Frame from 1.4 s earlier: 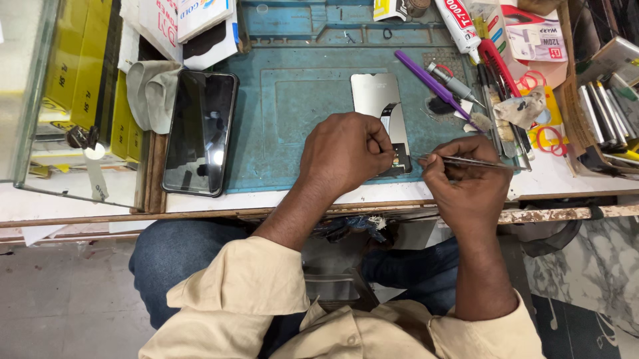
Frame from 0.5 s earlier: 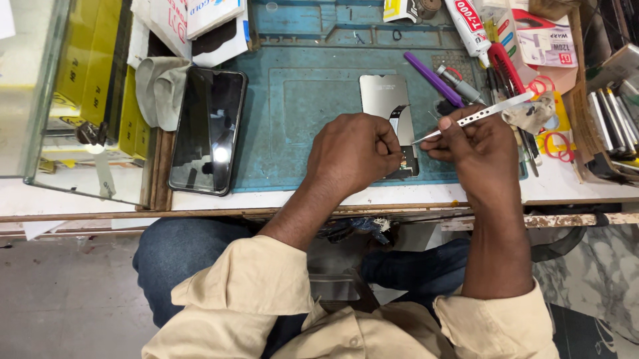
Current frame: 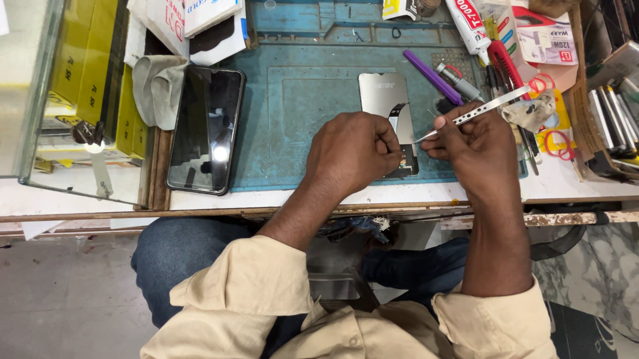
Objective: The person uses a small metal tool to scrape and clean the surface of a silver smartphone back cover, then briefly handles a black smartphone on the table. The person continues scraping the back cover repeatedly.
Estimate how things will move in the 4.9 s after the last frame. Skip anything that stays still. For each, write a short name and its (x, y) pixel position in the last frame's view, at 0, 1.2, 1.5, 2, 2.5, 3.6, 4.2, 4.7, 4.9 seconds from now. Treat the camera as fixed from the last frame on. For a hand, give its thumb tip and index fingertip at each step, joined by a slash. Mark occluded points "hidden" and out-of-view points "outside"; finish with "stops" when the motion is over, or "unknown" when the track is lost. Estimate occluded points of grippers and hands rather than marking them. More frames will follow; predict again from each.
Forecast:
perforated metal tweezers: (472, 114) (469, 114) (488, 115) (455, 96) (431, 100) (431, 100) (446, 106) (447, 93) (478, 118)
left hand: (391, 162)/(388, 158) (390, 164)/(388, 160) (389, 161)/(388, 158) (397, 153)/(392, 144) (389, 149)/(401, 157) (397, 188)/(390, 109) (395, 165)/(392, 128) stops
right hand: (436, 119)/(444, 119) (432, 124)/(440, 123) (463, 112)/(464, 115) (439, 116)/(465, 102) (429, 145)/(433, 133) (430, 139)/(432, 132) (463, 128)/(465, 113) (451, 129)/(458, 113) (444, 127)/(446, 121)

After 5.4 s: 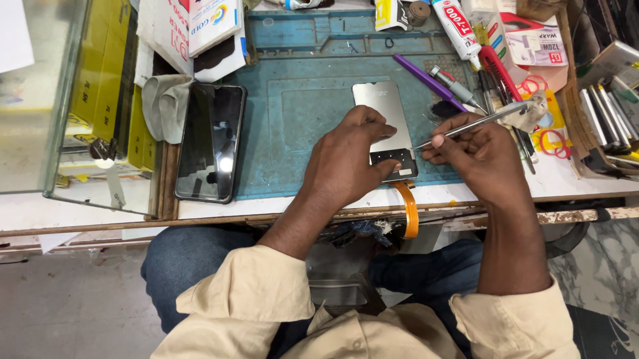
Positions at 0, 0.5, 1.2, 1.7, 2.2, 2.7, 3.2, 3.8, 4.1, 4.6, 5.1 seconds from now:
perforated metal tweezers: (471, 126) (469, 126) (456, 108) (433, 104) (430, 97) stops
right hand: (436, 139)/(437, 134) (433, 140)/(436, 134) (452, 131)/(469, 102) (436, 128)/(446, 125) (433, 131)/(443, 125) (445, 120)/(442, 105) (443, 123)/(452, 123) (437, 121)/(448, 121) (431, 137)/(440, 127) (423, 151)/(417, 146) (420, 154)/(416, 146)

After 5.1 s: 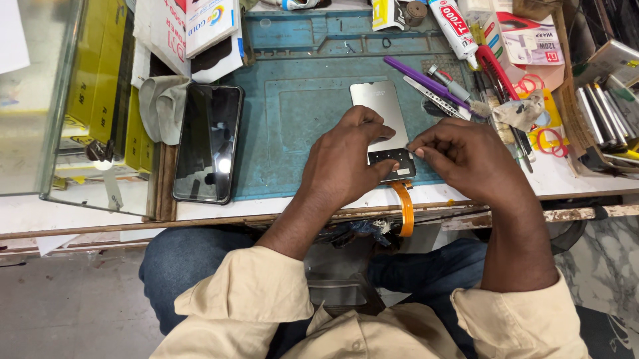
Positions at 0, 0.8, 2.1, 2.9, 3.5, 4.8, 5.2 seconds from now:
small thin metal blade: (408, 149) (408, 148) (410, 147) (421, 126) (420, 128) hidden hidden
left hand: (392, 170)/(389, 134) (394, 170)/(392, 134) (394, 171)/(392, 134) (402, 138)/(400, 138) (400, 147)/(398, 142) (365, 153)/(394, 135) (364, 148)/(391, 135)
right hand: (420, 153)/(415, 146) (420, 150)/(417, 145) (421, 146)/(418, 142) (427, 126)/(426, 122) (427, 128)/(426, 121) (405, 154)/(410, 153) (402, 158)/(409, 155)

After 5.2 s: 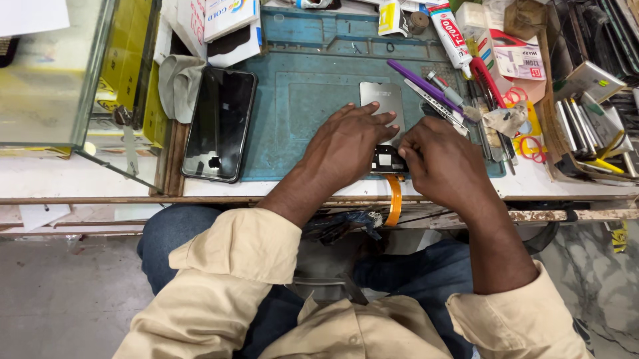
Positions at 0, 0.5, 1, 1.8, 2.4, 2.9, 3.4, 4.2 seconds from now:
left hand: (369, 143)/(394, 133) (363, 141)/(392, 134) (369, 147)/(394, 129) (370, 144)/(387, 94) (375, 135)/(385, 104) (374, 137)/(384, 107) (373, 140)/(383, 108) (374, 139)/(383, 116)
right hand: (403, 153)/(410, 151) (415, 152)/(419, 150) (394, 153)/(398, 152) (385, 157)/(388, 146) (387, 160)/(391, 155) (379, 161)/(381, 150) (385, 169)/(387, 164) (387, 171)/(389, 149)

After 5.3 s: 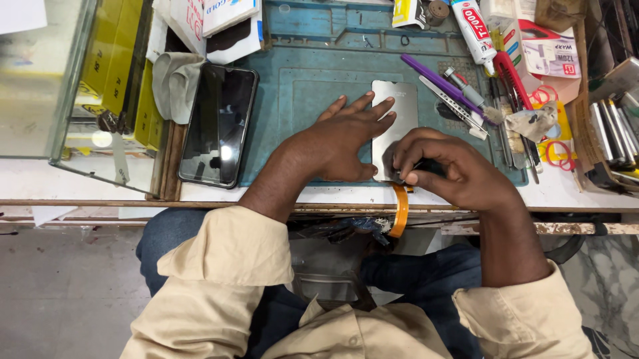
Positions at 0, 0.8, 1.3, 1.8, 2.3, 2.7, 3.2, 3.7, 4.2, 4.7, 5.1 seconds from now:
small black plastic piece with cutouts: (399, 172) (402, 166) (456, 152) (424, 146) (407, 132) (406, 142) (404, 145) (402, 150) (398, 153) (392, 152) (392, 143)
left hand: (372, 174)/(392, 114) (384, 171)/(393, 116) (382, 174)/(397, 122) (410, 167)/(406, 129) (396, 123)/(391, 117) (396, 131)/(390, 127) (392, 134)/(388, 130) (388, 143)/(389, 135) (386, 152)/(386, 142) (401, 177)/(391, 138) (406, 156)/(390, 137)
right hand: (405, 182)/(409, 178) (412, 163)/(404, 155) (466, 142)/(464, 145) (430, 141)/(439, 102) (415, 143)/(419, 136) (408, 162)/(421, 153) (423, 173)/(425, 168) (431, 167)/(432, 165) (437, 171)/(442, 169) (437, 173)/(445, 163) (467, 155)/(469, 145)

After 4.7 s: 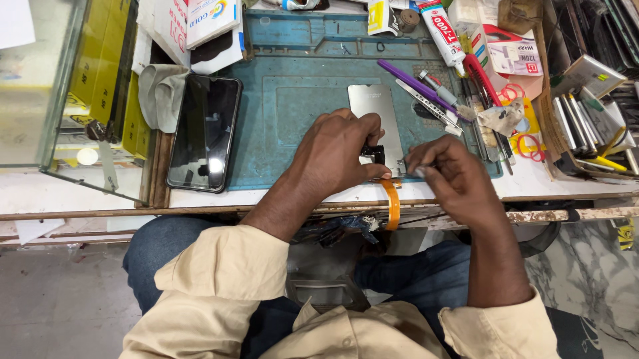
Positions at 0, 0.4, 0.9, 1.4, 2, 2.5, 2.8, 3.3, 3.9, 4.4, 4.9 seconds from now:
small black plastic piece with cutouts: (373, 154) (373, 145) (392, 136) (381, 148) (381, 146) (382, 148) (392, 145) (406, 140) (398, 138) (404, 139) (408, 143)
left hand: (384, 177)/(372, 140) (387, 157)/(371, 139) (400, 147)/(384, 135) (385, 159)/(376, 146) (385, 161)/(376, 145) (390, 160)/(377, 147) (398, 145)/(388, 139) (400, 142)/(396, 138) (397, 138)/(402, 128) (397, 129)/(412, 123) (398, 140)/(390, 137)
right hand: (419, 172)/(425, 161) (446, 153)/(448, 143) (412, 143)/(408, 125) (402, 164)/(408, 159) (415, 169)/(419, 166) (446, 166)/(445, 161) (420, 154)/(422, 145) (395, 154)/(410, 124) (396, 144)/(408, 137) (406, 142)/(412, 131) (402, 150)/(410, 133)

